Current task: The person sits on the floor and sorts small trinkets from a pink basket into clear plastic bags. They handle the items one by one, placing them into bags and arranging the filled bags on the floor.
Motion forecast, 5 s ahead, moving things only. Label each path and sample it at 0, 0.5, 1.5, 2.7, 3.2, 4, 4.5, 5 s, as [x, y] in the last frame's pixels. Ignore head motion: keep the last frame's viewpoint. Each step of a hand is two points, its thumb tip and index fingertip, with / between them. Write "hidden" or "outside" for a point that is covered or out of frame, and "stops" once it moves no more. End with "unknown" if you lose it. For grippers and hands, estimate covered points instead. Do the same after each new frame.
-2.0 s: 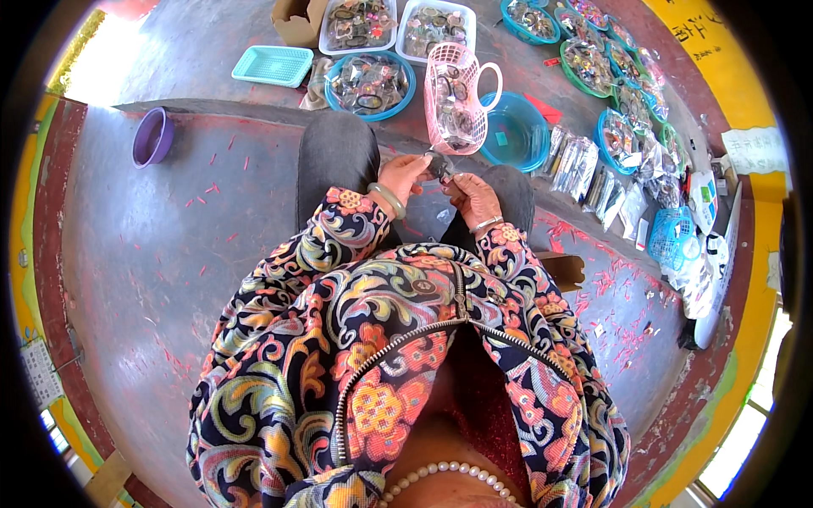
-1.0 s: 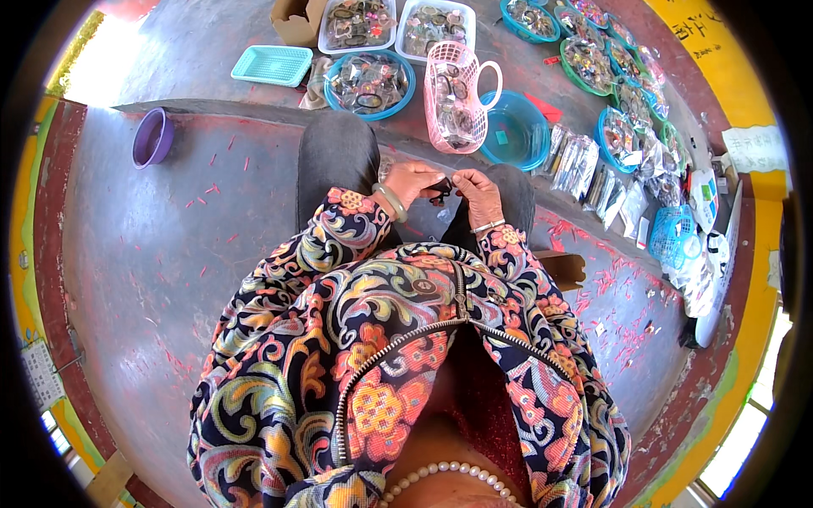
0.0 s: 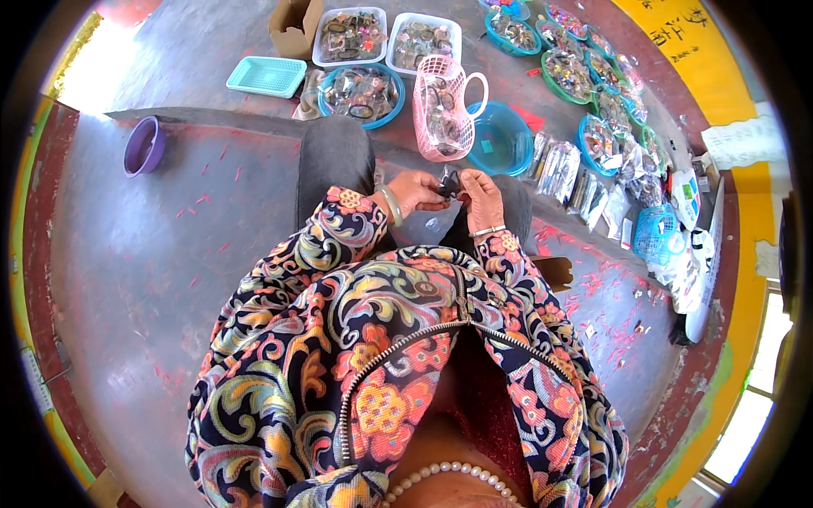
small bag of dark hair ties: [450, 185] [462, 179] [482, 92] hidden hidden hidden hidden hidden
left hand: [443, 195]/[448, 188] [452, 188]/[457, 188] [480, 109]/[486, 108] [414, 112]/[400, 119] [397, 110]/[385, 117] [382, 103]/[372, 108] [395, 90]/[377, 98] [408, 85]/[392, 95]
right hand: [467, 173]/[463, 177] [474, 170]/[471, 170] [541, 105]/[534, 90] [473, 95]/[480, 97] [481, 138]/[485, 150] [476, 138]/[475, 156] [492, 182]/[484, 198] [507, 174]/[502, 182]

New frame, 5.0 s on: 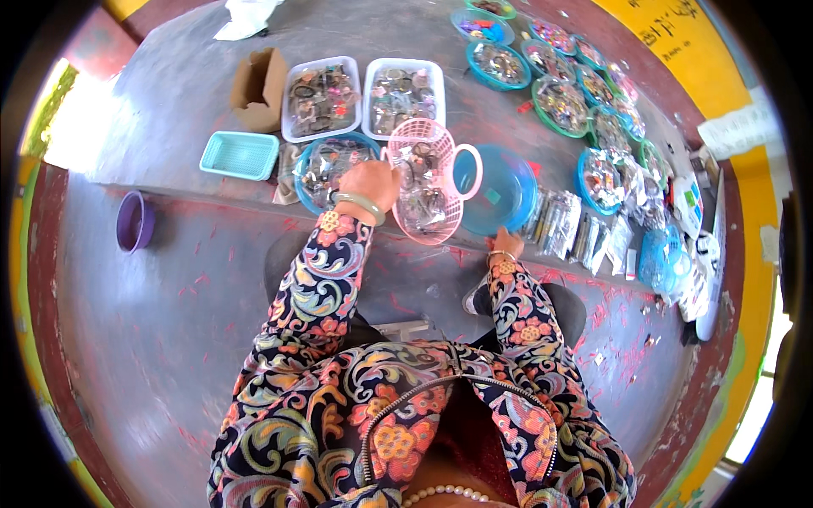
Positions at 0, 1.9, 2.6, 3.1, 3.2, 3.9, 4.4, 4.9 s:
empty blue plastic basin: [494, 190] [623, 322] [587, 331] stops
green basket of bagged trinkets: [561, 107] [561, 107] [561, 107] [561, 107] [561, 107] [561, 107] [561, 105] [548, 117]
left hand: [395, 171]/[382, 178] [445, 155]/[441, 160] [438, 157]/[430, 164] [430, 153]/[419, 165] [427, 152]/[414, 164] [442, 159]/[438, 162] [449, 161]/[447, 165] [454, 169]/[453, 168]
right hand: [501, 225]/[497, 233] [593, 348]/[588, 351] [555, 353]/[543, 355] [575, 319]/[567, 322] [587, 284]/[580, 288] [541, 146]/[547, 143] [536, 126]/[542, 124] [518, 138]/[520, 139]

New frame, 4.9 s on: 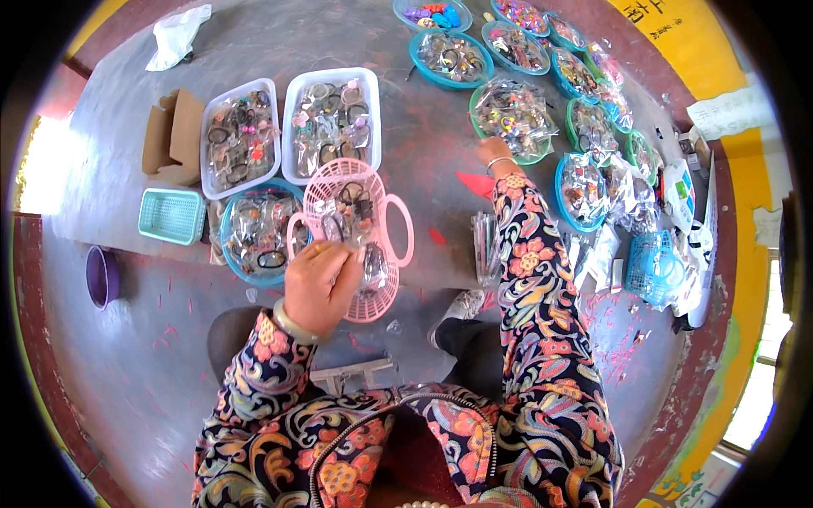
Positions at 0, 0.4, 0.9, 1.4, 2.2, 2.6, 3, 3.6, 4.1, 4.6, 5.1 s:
green basket of bagged trinkets: [513, 119] [448, 159] [440, 214] [444, 251] [444, 265] stops
clear bag of black hair ties: hidden hidden hidden hidden [449, 219] [438, 248] [373, 315] [368, 304] [366, 306] [373, 310] [377, 305]
left hand: [355, 258]/[353, 256] [354, 265]/[340, 274] [338, 268]/[322, 277] [341, 267]/[328, 273] [323, 348]/[307, 355] [336, 327]/[333, 330] [349, 308]/[355, 299] [350, 302]/[359, 296] [346, 298]/[358, 290] [354, 305]/[362, 300] [361, 320]/[367, 305]
right hand: [477, 147]/[481, 147] [424, 211]/[427, 203] [438, 270]/[440, 264] [441, 304]/[442, 299] [455, 220]/[465, 222] [445, 244]/[442, 234] [388, 313]/[389, 305] [389, 293]/[385, 283] [388, 296]/[384, 290] [393, 286]/[387, 287] [394, 282]/[389, 279]

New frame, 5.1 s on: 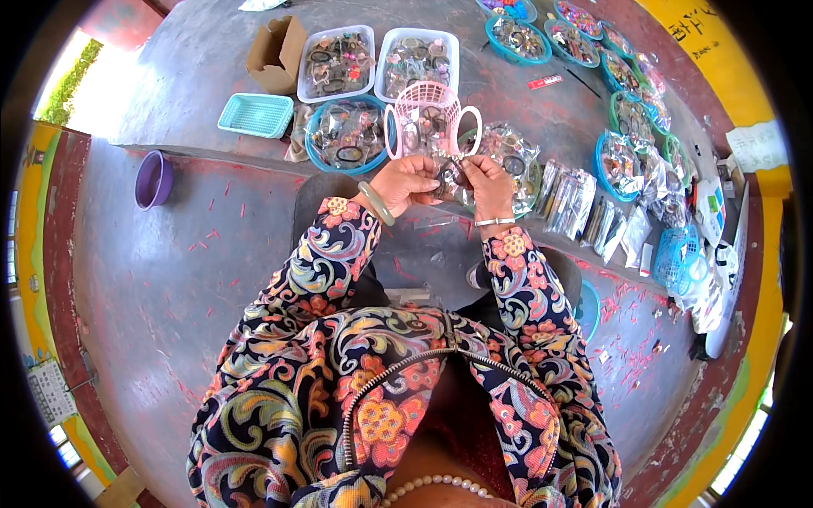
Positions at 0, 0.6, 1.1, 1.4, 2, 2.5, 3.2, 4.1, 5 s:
clear bag of black hair ties: [450, 177] [440, 182] [441, 156] [434, 106] hidden hidden hidden hidden hidden
left hand: [437, 180]/[443, 172] [432, 169]/[438, 170] [400, 152]/[404, 154] [407, 153]/[412, 155] [406, 154]/[411, 157] [441, 98]/[440, 92] [428, 133]/[425, 125] [449, 216]/[449, 217] [448, 216]/[447, 216]
right hand: [466, 162]/[462, 161] [456, 167]/[453, 168] [455, 146]/[451, 148] [447, 99]/[443, 103] [538, 146]/[531, 144] [532, 135]/[523, 133] [539, 129]/[528, 127] [490, 194]/[506, 181] [515, 180]/[519, 178]

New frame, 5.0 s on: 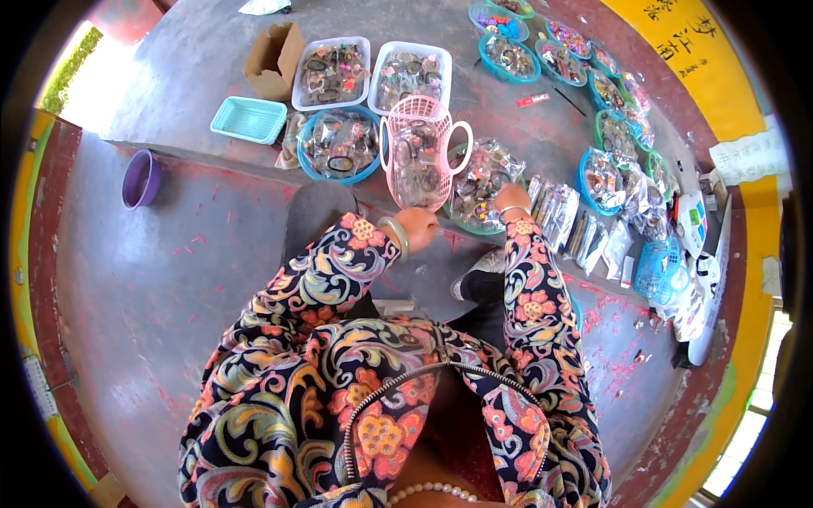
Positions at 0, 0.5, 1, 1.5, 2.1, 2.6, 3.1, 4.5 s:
clear bag of colorful hair ties: [489, 185] [490, 160] [433, 173] [434, 170] [433, 172] [432, 167] [423, 170] [437, 190]
left hand: [435, 228]/[434, 229] [446, 203]/[447, 207] [432, 183]/[437, 185] [428, 179]/[435, 183] [427, 176]/[433, 180] [423, 171]/[434, 179] [427, 177]/[431, 181] [436, 188]/[437, 191]
right hand: [500, 195]/[504, 193] [515, 175]/[515, 174] [458, 181]/[458, 183] [453, 187]/[451, 190] [448, 189]/[448, 192] [456, 181]/[450, 191] [444, 190]/[441, 196] [450, 182]/[449, 186]

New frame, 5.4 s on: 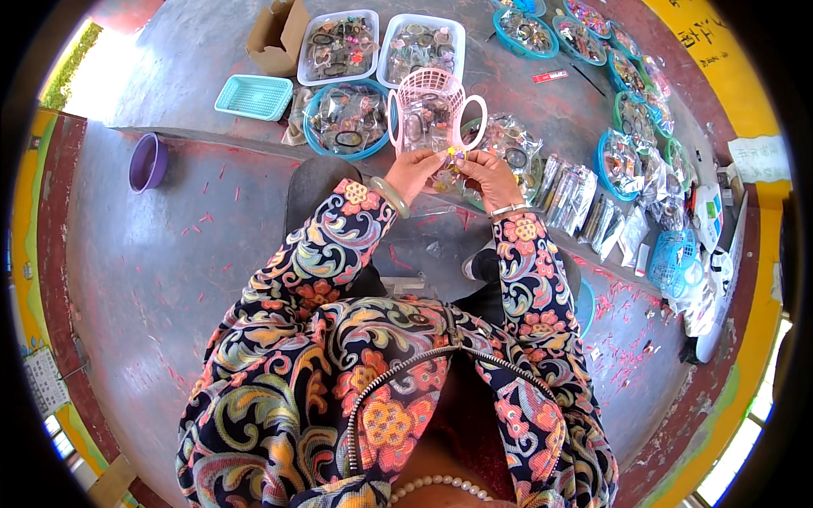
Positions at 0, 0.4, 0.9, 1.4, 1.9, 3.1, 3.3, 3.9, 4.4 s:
left hand: [444, 157]/[449, 164] [442, 153]/[443, 158] [428, 135]/[442, 154] [439, 150]/[443, 152] [448, 164]/[450, 166] [442, 154]/[445, 161] [440, 152]/[443, 158] [446, 174]/[451, 168] [445, 164]/[446, 166]
right hand: [461, 161]/[458, 163] [456, 163]/[455, 164] [480, 159]/[478, 149] [471, 153]/[470, 150] [463, 157]/[462, 158] [465, 156]/[462, 158] [457, 165]/[456, 167] [469, 156]/[464, 158] [468, 156]/[465, 158]

